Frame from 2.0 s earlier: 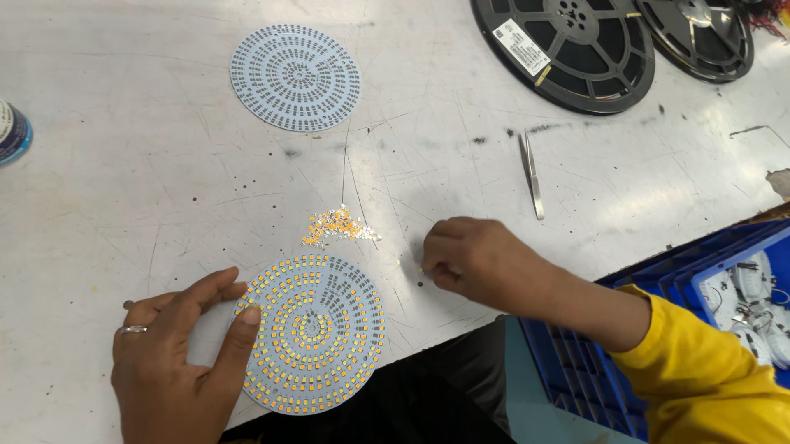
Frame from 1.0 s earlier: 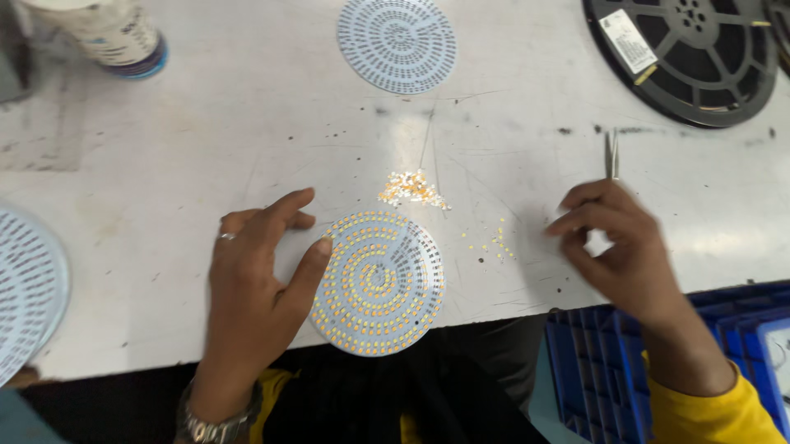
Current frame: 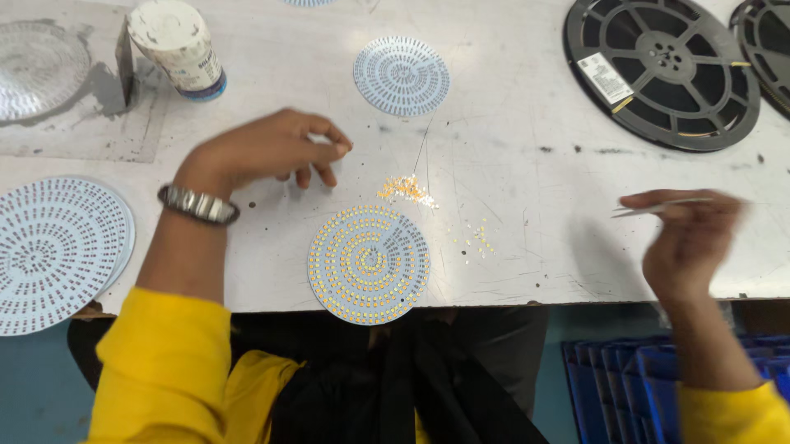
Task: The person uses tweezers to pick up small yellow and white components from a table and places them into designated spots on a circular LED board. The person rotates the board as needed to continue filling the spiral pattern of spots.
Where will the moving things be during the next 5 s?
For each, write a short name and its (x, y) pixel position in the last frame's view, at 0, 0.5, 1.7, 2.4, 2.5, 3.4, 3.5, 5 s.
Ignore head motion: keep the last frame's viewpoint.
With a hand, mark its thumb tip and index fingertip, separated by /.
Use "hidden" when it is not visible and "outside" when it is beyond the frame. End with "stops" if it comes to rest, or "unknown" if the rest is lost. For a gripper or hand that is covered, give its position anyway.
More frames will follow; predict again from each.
metal tweezers: (664, 206) (615, 238) (508, 307) (503, 303) (505, 306) (450, 338) (496, 308) (456, 319)
left hand: (340, 156)/(344, 153) (357, 182)/(370, 182) (378, 220)/(393, 211) (381, 217)/(394, 210) (381, 217)/(396, 208) (380, 212)/(405, 194) stops
right hand: (664, 205)/(667, 197) (623, 240)/(611, 236) (488, 311)/(498, 305) (484, 308)/(492, 294) (486, 312)/(492, 298) (439, 336)/(445, 325) (475, 305)/(477, 299) (443, 331)/(444, 316)

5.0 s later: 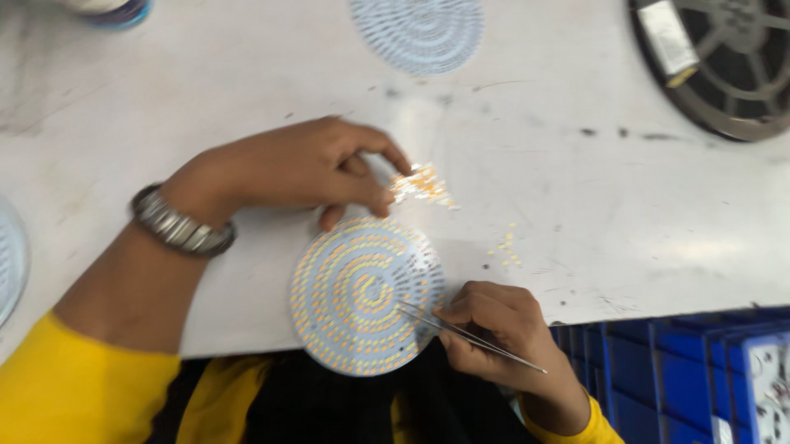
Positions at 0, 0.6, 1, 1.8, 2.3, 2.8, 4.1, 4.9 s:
metal tweezers: (472, 338) (540, 308) (539, 308) (476, 318) (553, 280) (556, 276) (545, 294) (554, 289)
left hand: (383, 206)/(406, 175) (386, 211)/(393, 190) (384, 208)/(397, 186) (383, 210)/(410, 173) (377, 209)/(391, 185) (377, 211)/(388, 190) (389, 212)/(408, 179) (380, 215)/(392, 193)
right hand: (448, 335)/(450, 320) (513, 295)/(521, 288) (514, 293)/(518, 288) (446, 322)/(446, 307) (529, 266)/(529, 260) (528, 267)/(530, 259) (507, 285)/(505, 277) (525, 282)/(529, 273)

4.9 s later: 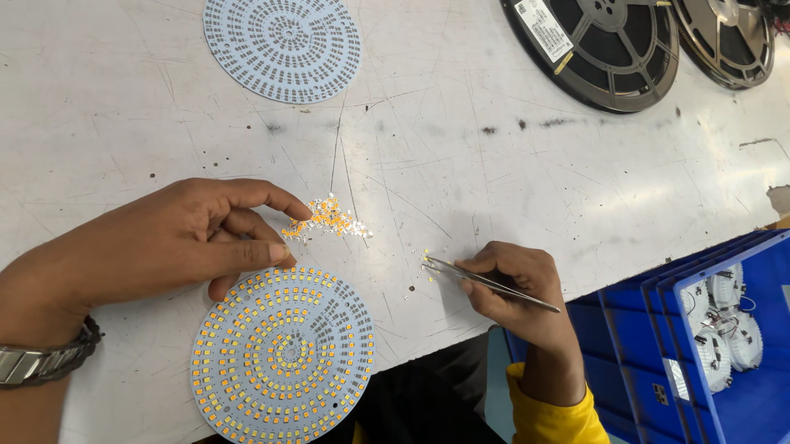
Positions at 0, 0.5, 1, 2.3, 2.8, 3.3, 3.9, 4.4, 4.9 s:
metal tweezers: (491, 284) (492, 282) (499, 277) (485, 270) (490, 281) (480, 279) (489, 276) (430, 331) (422, 336)
round LED board with yellow chips: (283, 355) (283, 355) (283, 355) (283, 355) (283, 355) (283, 355) (283, 355) (280, 374) (276, 379)
left hand: (293, 253)/(308, 223) (292, 252)/(304, 222) (297, 250)/(312, 221) (308, 257)/(324, 212) (279, 267)/(290, 230) (284, 267)/(287, 231) (288, 267)/(302, 226) (314, 280)/(348, 226) (324, 284)/(358, 229)
right hand: (463, 283)/(465, 273) (465, 278)/(466, 268) (470, 272)/(470, 264) (455, 273)/(452, 264) (465, 272)/(465, 267) (453, 275)/(455, 260) (469, 268)/(466, 258) (412, 350)/(401, 333) (392, 349)/(387, 337)

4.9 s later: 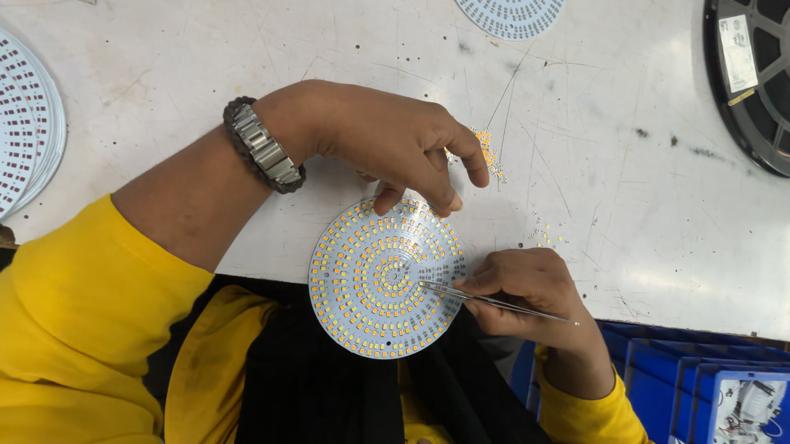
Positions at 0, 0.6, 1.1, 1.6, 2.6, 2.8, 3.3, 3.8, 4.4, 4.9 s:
metal tweezers: (499, 303) (591, 289) (572, 305) (573, 305) (501, 301) (499, 301) (583, 275) (587, 299) (586, 303) (541, 301)
left hand: (443, 217)/(475, 183) (438, 221)/(456, 191) (432, 233)/(442, 202) (435, 235)/(447, 201) (442, 221)/(473, 195) (443, 221)/(474, 194) (443, 228)/(460, 199) (428, 241)/(439, 209) (430, 240)/(439, 208) (445, 227)/(460, 198)
right hand: (464, 304)/(465, 291) (558, 274)/(559, 270) (547, 298)/(553, 292) (546, 296)/(551, 289) (467, 306)/(465, 288) (466, 305)/(463, 288) (551, 267)/(553, 262) (561, 288)/(565, 286) (554, 295)/(560, 287) (513, 301)/(513, 290)

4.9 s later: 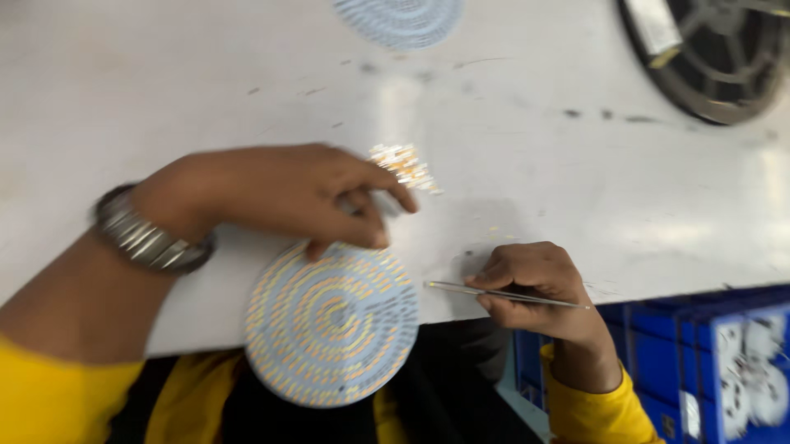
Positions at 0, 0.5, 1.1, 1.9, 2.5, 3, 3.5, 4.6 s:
metal tweezers: (509, 295) (462, 287) (494, 266) (547, 317) (523, 311) (549, 286) (523, 300) (536, 302)
round LED board with yellow chips: (332, 322) (332, 322) (332, 322) (332, 322) (325, 317) (335, 276) stops
left hand: (390, 246)/(408, 209) (389, 245)/(419, 204) (382, 240)/(410, 199) (379, 216)/(413, 172) (188, 304)/(213, 233) (201, 246)/(163, 189) (237, 273)/(202, 207) (280, 246)/(253, 185)
right hand: (482, 300)/(480, 289) (442, 309)/(428, 288) (464, 276)/(464, 263) (533, 317)/(517, 306) (533, 309)/(505, 307) (533, 275)/(517, 269) (496, 288)/(495, 281) (508, 285)/(506, 277)

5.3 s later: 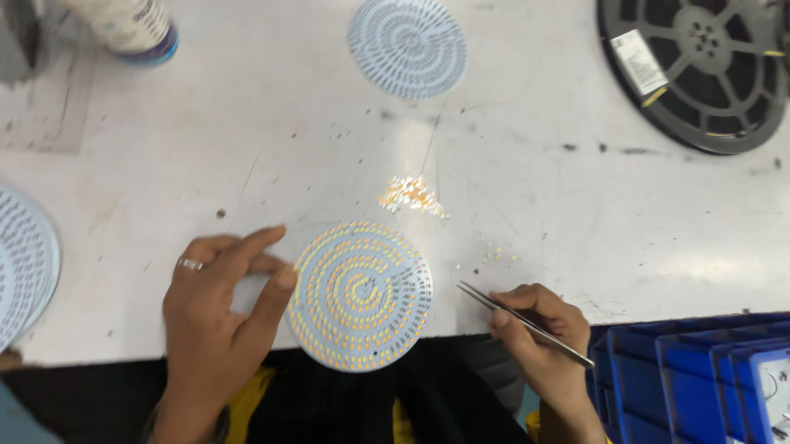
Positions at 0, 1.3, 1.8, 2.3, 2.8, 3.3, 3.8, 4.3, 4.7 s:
metal tweezers: (525, 323) (482, 317) (478, 306) (493, 322) (491, 344) (485, 322) (490, 322) (495, 283) (480, 280)
left hand: (298, 270)/(279, 229) (319, 324)/(300, 255) (319, 324)/(300, 253) (327, 309)/(308, 241) (339, 295)/(319, 227) (344, 295)/(323, 228) (340, 296)/(320, 228) (323, 310)/(302, 245) (327, 318)/(308, 248)
right hand: (496, 310)/(495, 299) (458, 304)/(464, 294) (451, 291)/(458, 279) (461, 305)/(469, 296) (460, 337)/(466, 326) (457, 327)/(455, 314) (464, 322)/(460, 310) (468, 277)/(472, 263) (452, 278)/(459, 259)

